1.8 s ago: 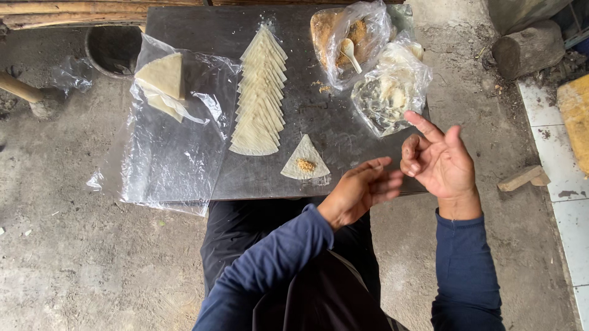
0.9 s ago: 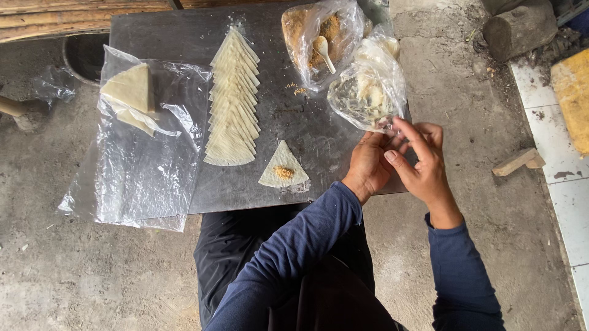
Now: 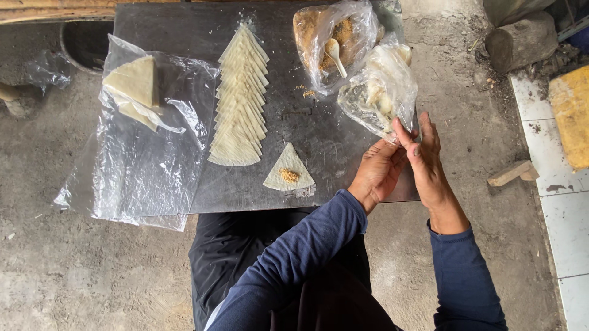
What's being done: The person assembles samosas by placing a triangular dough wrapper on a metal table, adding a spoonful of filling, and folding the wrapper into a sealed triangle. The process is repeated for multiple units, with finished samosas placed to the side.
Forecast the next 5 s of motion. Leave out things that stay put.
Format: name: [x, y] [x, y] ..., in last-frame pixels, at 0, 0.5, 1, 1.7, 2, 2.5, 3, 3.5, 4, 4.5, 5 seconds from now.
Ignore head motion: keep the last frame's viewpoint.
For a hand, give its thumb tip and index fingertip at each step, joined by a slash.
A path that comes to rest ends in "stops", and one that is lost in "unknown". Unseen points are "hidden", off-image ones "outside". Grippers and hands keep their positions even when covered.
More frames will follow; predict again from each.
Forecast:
left hand: [394, 138]/[406, 132] [391, 137]/[398, 133] [390, 137]/[400, 135] [356, 221]/[367, 210] [266, 192]/[262, 177] [275, 184]/[271, 179] [270, 186]/[269, 180] [273, 182]/[271, 169] [279, 183]/[278, 169] [281, 188]/[281, 176] [275, 191]/[283, 177]
right hand: [417, 148]/[397, 124] [405, 158]/[393, 136] [401, 169]/[399, 148] [472, 216]/[432, 182] [344, 207]/[344, 189] [313, 194]/[317, 179] [314, 192]/[317, 184] [310, 191]/[311, 183] [309, 185]/[307, 177] [293, 188]/[292, 176] [293, 199]/[293, 182]

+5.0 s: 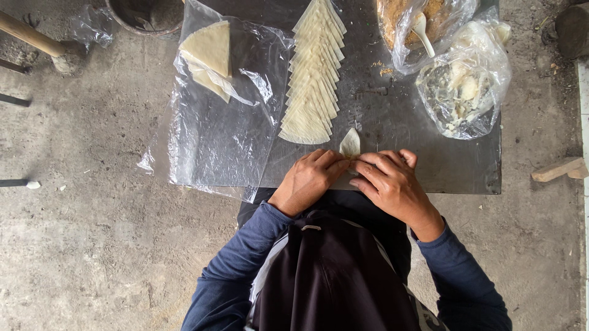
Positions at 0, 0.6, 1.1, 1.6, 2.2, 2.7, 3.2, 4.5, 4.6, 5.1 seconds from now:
triangular dough wrapper: [350, 150] [350, 144] [354, 141] [352, 141] [351, 140] [350, 140] [349, 142] [346, 139] [345, 135] [346, 132]
left hand: [336, 173]/[346, 160] [347, 159]/[345, 149] [344, 152]/[343, 145] [344, 157]/[343, 150] [344, 148]/[340, 143] [343, 146]/[339, 142] [344, 141]/[339, 136] [333, 152]/[339, 130] [332, 150]/[338, 128] [283, 138]/[275, 127]
right hand: [352, 183]/[354, 166] [358, 156]/[357, 148] [358, 159]/[354, 152] [355, 159]/[355, 149] [353, 157]/[354, 146] [353, 152]/[355, 141] [354, 149]/[355, 139] [346, 155]/[355, 126] [343, 150]/[354, 118] [350, 139]/[353, 129]

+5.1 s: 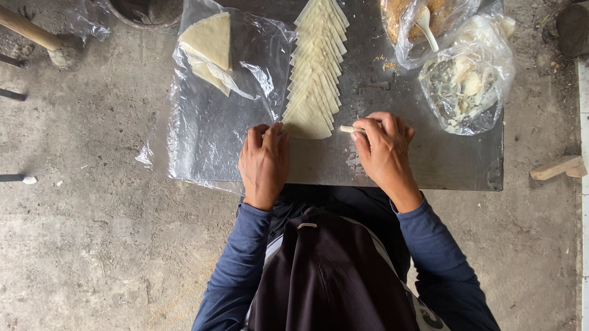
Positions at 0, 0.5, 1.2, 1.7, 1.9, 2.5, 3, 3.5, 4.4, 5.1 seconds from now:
triangular dough wrapper: [350, 130] [340, 203] hidden hidden hidden hidden hidden hidden hidden hidden
triangular dough wrapper: [307, 120] [306, 121] [314, 120] [329, 98] [376, 70] [354, 132] [357, 141] stops
white plastic spoon: [426, 28] [426, 28] [426, 28] [426, 28] [426, 28] [426, 28] [427, 26] [442, 3] [446, 34] [459, 44]
left hand: [286, 136]/[278, 124] [287, 132]/[280, 129] [299, 120]/[292, 119] [305, 124]/[296, 115] [308, 129]/[300, 117] [342, 142]/[335, 127] [340, 143]/[335, 136] stops
right hand: [353, 137]/[357, 127] [348, 208]/[347, 202] [327, 205]/[326, 186] [338, 89]/[336, 85] [383, 64]/[383, 61] [352, 154]/[350, 145] [428, 45]/[439, 36] [454, 13]/[453, 10] [465, 39]/[460, 40] [491, 56]/[484, 55]

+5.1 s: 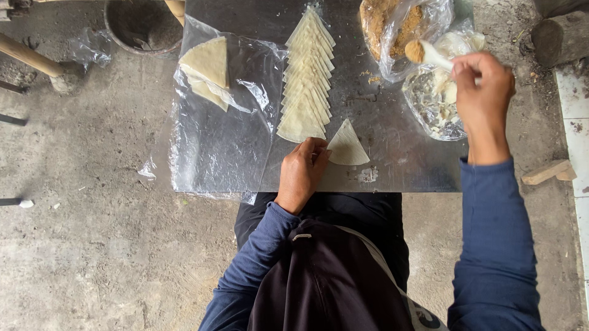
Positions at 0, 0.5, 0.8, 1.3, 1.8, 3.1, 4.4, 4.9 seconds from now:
triangular dough wrapper: [348, 147] [347, 145] [348, 146] [346, 146] [346, 144] [347, 147] [346, 143] [343, 134]
white plastic spoon: [431, 56] [359, 143] [359, 143] [358, 143] [359, 141] [428, 55] [409, 46] [409, 46]
left hand: [328, 152]/[322, 143] [328, 150]/[322, 143] [328, 149]/[323, 143] [327, 150]/[322, 143] [325, 150]/[322, 142] [332, 149]/[329, 141] [336, 155]/[336, 149] [337, 155]/[337, 146]
right hand: [460, 66]/[454, 65] [384, 145]/[383, 144] [382, 149]/[381, 145] [382, 148]/[381, 143] [382, 146]/[382, 144] [461, 64]/[456, 67] [365, 152]/[361, 145] [349, 154]/[348, 143]

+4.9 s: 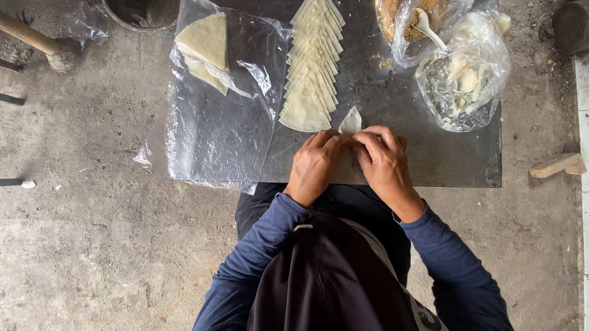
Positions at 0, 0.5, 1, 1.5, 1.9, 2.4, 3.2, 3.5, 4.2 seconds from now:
left hand: [343, 148]/[344, 138] [342, 151]/[346, 138] [346, 152]/[348, 134] [347, 132]/[341, 124] [346, 137]/[347, 128] [345, 132]/[342, 127] [345, 128]/[341, 121] [341, 124]/[338, 117] [343, 119]/[340, 110]
right hand: [356, 147]/[356, 136] [359, 156]/[356, 143] [361, 141]/[357, 133] [359, 134]/[360, 126] [354, 143]/[356, 136] [353, 141]/[356, 134] [356, 130]/[356, 123] [355, 129]/[357, 126] [360, 124]/[358, 118]

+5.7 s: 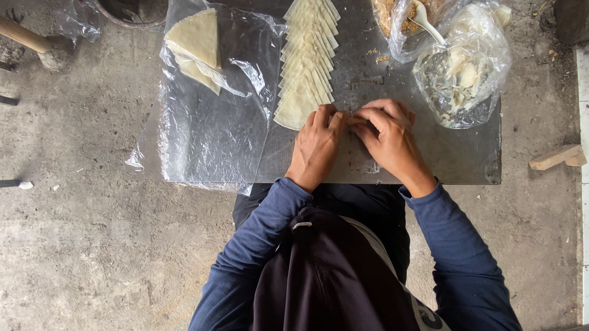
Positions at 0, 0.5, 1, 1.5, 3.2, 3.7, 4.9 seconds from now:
triangular dough wrapper: [352, 120] [344, 210] hidden hidden hidden hidden hidden
triangular dough wrapper: [294, 109] [294, 109] [304, 115] [300, 110] [356, 146] stops
plastic bag of brown filling: [416, 21] [416, 21] [416, 21] [416, 21] [417, 8] [412, 8] [425, 2]
left hand: [339, 129]/[344, 111] [280, 129]/[273, 117] [285, 116]/[277, 116] [298, 109]/[288, 110] [336, 144]/[329, 141] stops
right hand: [355, 127]/[356, 116] [349, 213]/[346, 204] [333, 214]/[327, 205] [303, 119]/[308, 99] outside outside [401, 43]/[402, 28]

